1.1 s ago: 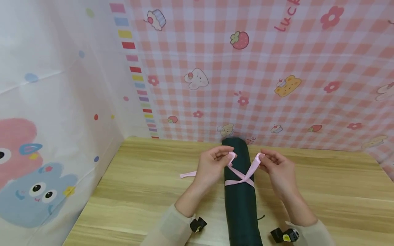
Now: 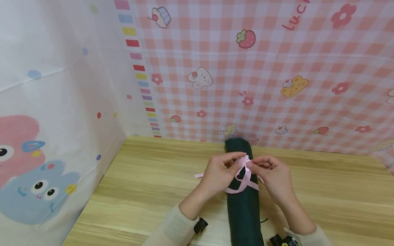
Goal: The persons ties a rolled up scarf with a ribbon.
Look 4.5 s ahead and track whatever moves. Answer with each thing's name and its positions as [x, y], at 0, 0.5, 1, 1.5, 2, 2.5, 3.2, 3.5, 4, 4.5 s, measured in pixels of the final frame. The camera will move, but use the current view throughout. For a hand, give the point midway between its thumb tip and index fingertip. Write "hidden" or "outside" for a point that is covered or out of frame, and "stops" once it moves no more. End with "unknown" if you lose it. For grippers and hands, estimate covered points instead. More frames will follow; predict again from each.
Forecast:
right hand: [246, 160] [244, 166] [242, 163] [243, 164] [242, 165] [243, 167] [240, 171] stops

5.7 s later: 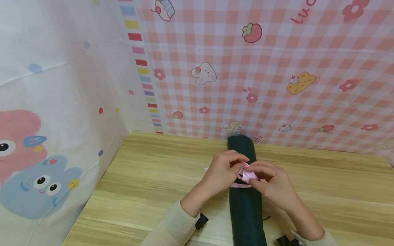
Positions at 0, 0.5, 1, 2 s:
left hand: [243, 161] [244, 163] [242, 162] [231, 163]
right hand: [244, 173] [246, 172] [249, 168] [271, 162]

